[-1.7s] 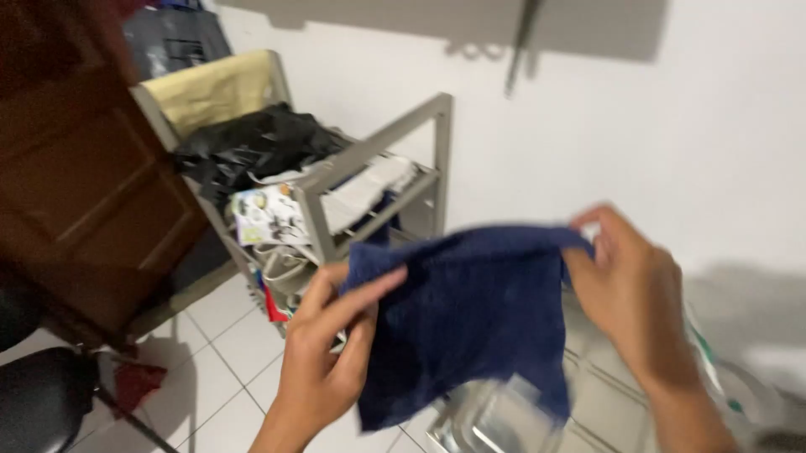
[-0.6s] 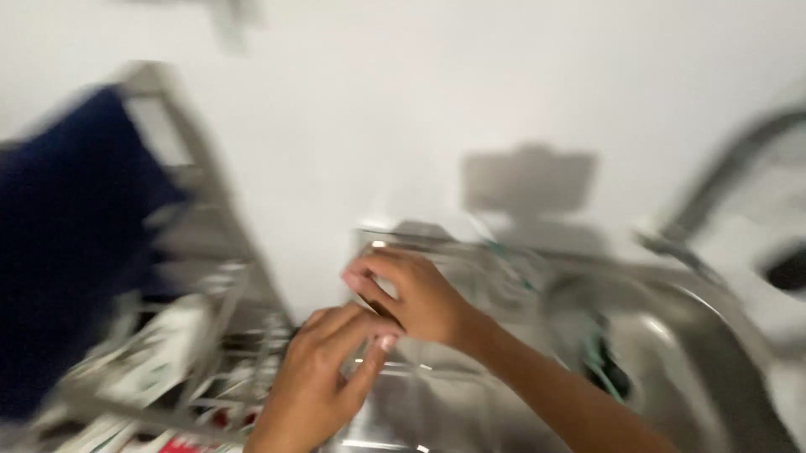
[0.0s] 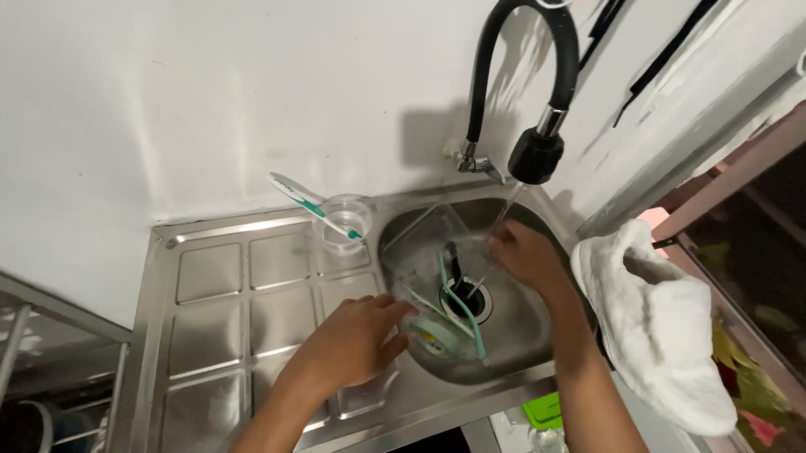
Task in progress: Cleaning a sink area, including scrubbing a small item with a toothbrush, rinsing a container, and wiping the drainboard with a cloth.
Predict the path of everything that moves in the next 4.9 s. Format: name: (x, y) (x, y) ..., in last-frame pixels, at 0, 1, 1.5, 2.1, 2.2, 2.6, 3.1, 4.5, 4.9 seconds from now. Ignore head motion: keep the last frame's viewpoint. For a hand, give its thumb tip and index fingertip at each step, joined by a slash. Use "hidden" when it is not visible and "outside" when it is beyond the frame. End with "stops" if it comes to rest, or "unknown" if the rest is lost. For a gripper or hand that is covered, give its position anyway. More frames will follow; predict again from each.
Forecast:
clear rectangular plastic container: (435, 252) (464, 258) (480, 263) (467, 261) (464, 264) (475, 259) (489, 254) (422, 246) (433, 248)
left hand: (412, 337)/(417, 316) (437, 276)/(438, 276) (459, 257)/(455, 253) (438, 282)/(443, 273) (437, 282)/(439, 275) (438, 276)/(443, 270) (445, 271)/(449, 268) (420, 281)/(423, 239) (419, 282)/(433, 249)
right hand: (492, 241)/(495, 243) (494, 258)/(499, 251) (499, 321)/(506, 322) (499, 171)/(496, 184) (499, 163)/(496, 177) (503, 172)/(502, 178) (519, 245)/(506, 252) (517, 157)/(516, 139) (519, 195)/(511, 205)

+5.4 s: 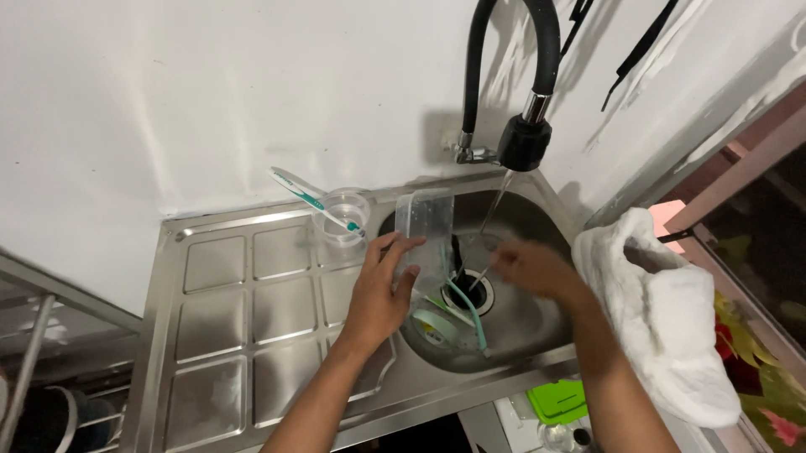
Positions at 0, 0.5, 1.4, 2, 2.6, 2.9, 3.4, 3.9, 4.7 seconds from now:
clear rectangular plastic container: (426, 235) (425, 232) (481, 305) (618, 404) outside outside hidden hidden hidden
long-handled teal brush: (466, 302) (466, 302) (466, 302) (466, 302) (466, 302) (466, 302) (466, 302) (466, 302) (474, 278)
left hand: (412, 266)/(423, 238) (413, 268)/(424, 242) (454, 347)/(466, 332) outside/(584, 440) outside outside outside (443, 262)/(440, 258) (465, 247)/(448, 219)
right hand: (493, 261)/(494, 264) (485, 279)/(483, 281) (538, 317)/(536, 316) (627, 441)/(627, 417) outside outside outside (488, 287)/(488, 288) (476, 304)/(475, 303)

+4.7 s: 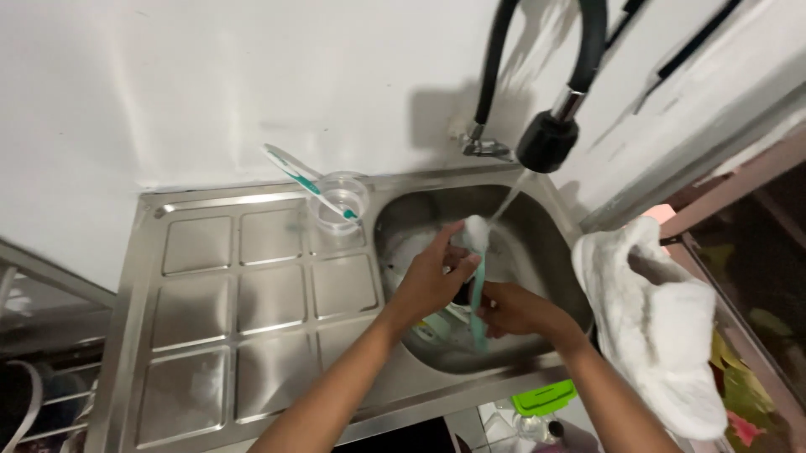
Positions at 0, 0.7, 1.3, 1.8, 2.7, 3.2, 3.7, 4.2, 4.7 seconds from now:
long-handled teal brush: (477, 283) (451, 295) (451, 302) (454, 280) (462, 292) (465, 298) (460, 299) (461, 292) (426, 273)
black brush: hidden hidden hidden hidden (486, 269) (499, 254) (499, 238) (475, 236) (429, 234)
left hand: (476, 255)/(458, 222) (474, 228)/(471, 224) (481, 251)/(475, 217) (467, 232)/(470, 209) (475, 251)/(476, 229) (489, 259)/(484, 239) (489, 254)/(495, 230) (489, 235)/(474, 220) (438, 209)/(433, 197)
right hand: (478, 310)/(475, 308) (478, 248)/(475, 222) (478, 247)/(469, 225) (479, 264)/(491, 256) (482, 262)/(477, 255) (503, 233)/(493, 225) (506, 229)/(495, 219) (470, 250)/(477, 241) (446, 298)/(451, 296)

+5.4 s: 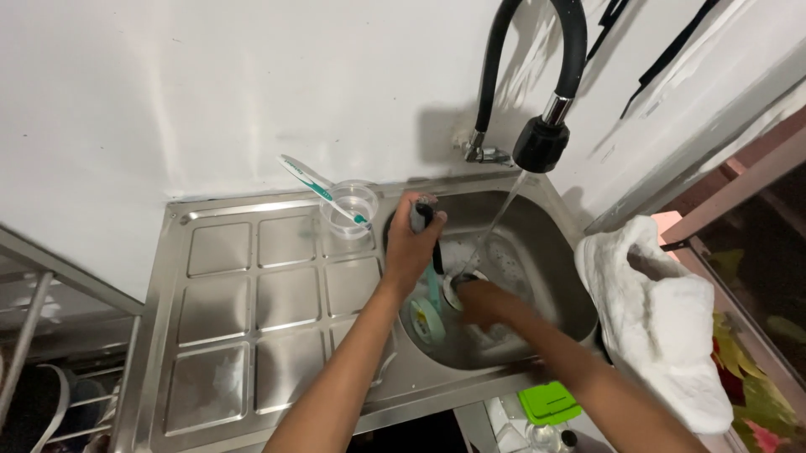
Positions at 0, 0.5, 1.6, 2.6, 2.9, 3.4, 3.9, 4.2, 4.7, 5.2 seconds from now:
long-handled teal brush: (431, 274) (461, 300) (438, 273) (458, 289) (443, 284) (436, 290) (436, 298) (434, 301) (442, 301) (444, 294)
black brush: (432, 237) (478, 263) (443, 232) (464, 258) (447, 251) (446, 257) (446, 258) (446, 260) (452, 264) (457, 258)
green and white toothbrush: (476, 278) (495, 261) (456, 225) (465, 232) (443, 221) (444, 222) (449, 226) (447, 230) (452, 231) (460, 223)
pale green scrub brush with loop handle: (423, 321) (423, 321) (484, 244) (487, 233) (477, 245) (466, 252) (465, 251) (471, 245) (480, 248) (484, 231)
left hand: (437, 210)/(432, 201) (494, 242)/(488, 228) (455, 216)/(452, 207) (469, 231)/(463, 217) (446, 222)/(444, 214) (446, 225)/(439, 215) (450, 230)/(449, 221) (448, 234)/(445, 223) (455, 228)/(452, 228) (461, 222)/(459, 218)
right hand: (461, 322)/(468, 313) (489, 285)/(490, 276) (503, 254)/(483, 253) (470, 223)/(476, 221) (488, 215)/(487, 220) (460, 228)/(465, 235) (471, 214)/(473, 234) (491, 212)/(474, 230) (491, 225)/(473, 214) (500, 201)/(488, 201)

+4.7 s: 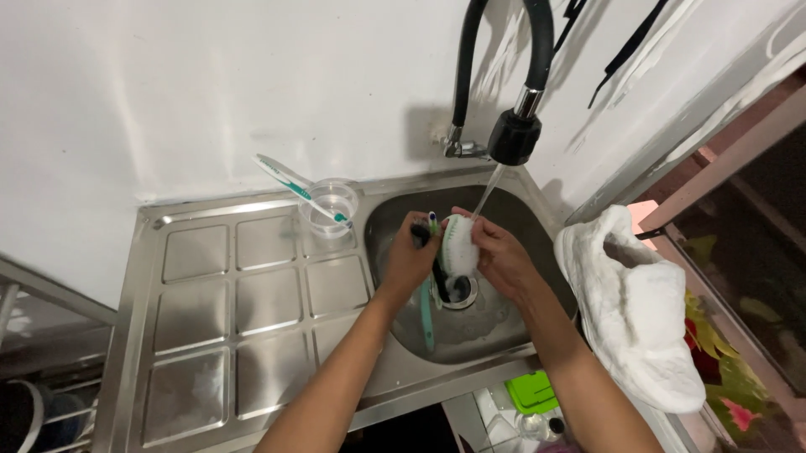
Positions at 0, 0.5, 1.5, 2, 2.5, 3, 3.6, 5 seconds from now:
black brush: (435, 262) (438, 256) (430, 253) (419, 233) (417, 230) (414, 229) (430, 235) (413, 231)
green and white toothbrush: (433, 229) (440, 221) (432, 227) (426, 227) (430, 244) (429, 249) (438, 227) (431, 256)
pale green scrub brush with loop handle: (458, 245) (461, 230) (452, 234) (453, 230) (451, 223) (448, 220) (462, 225) (466, 251)
left hand: (436, 226)/(434, 227) (441, 220)/(440, 216) (437, 227)/(436, 215) (430, 220)/(431, 216) (428, 215)/(428, 219) (424, 212)/(426, 216) (444, 214)/(445, 214) (431, 214)/(430, 220)
right hand: (472, 222)/(454, 211) (479, 198)/(468, 198) (471, 205)/(465, 209) (484, 169)/(473, 173) (499, 189)/(499, 195) (487, 237)/(493, 239) (461, 225)/(461, 205) (458, 269)/(474, 268)

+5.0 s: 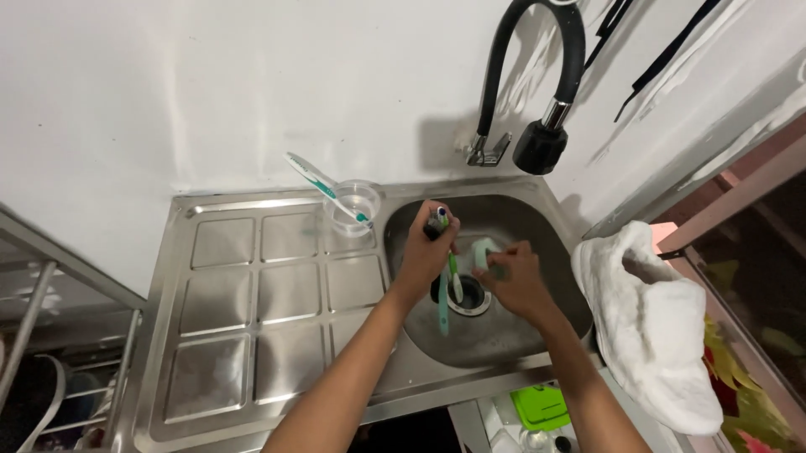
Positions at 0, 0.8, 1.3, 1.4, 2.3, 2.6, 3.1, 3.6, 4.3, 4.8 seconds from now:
long-handled teal brush: (443, 287) (467, 297) (499, 242) (508, 242) (497, 251) (493, 236) (525, 276) outside (568, 378) hidden
black brush: (436, 233) (439, 244) (488, 221) (501, 223) (484, 231) (485, 218) (523, 254) outside hidden hidden
green and white toothbrush: (452, 258) (461, 254) (499, 222) (517, 219) (496, 225) (498, 210) (539, 250) outside (581, 352) hidden
pale green scrub brush with loop handle: (485, 257) (462, 264) (489, 242) (488, 245) (484, 261) (478, 248) (505, 289) outside hidden hidden
left hand: (455, 218)/(454, 223) (456, 221)/(452, 227) (485, 240)/(457, 190) (464, 216)/(466, 206) (450, 258)/(441, 261) (445, 265)/(446, 253) (485, 288)/(500, 276) outside (574, 438)/(549, 411) outside
right hand: (476, 274)/(491, 274) (444, 275)/(459, 255) (473, 252)/(486, 260) (490, 237)/(497, 257) (484, 248)/(502, 270) (481, 233)/(489, 254) (512, 276)/(514, 299) outside (563, 352)/(565, 363) (550, 409)/(544, 411)

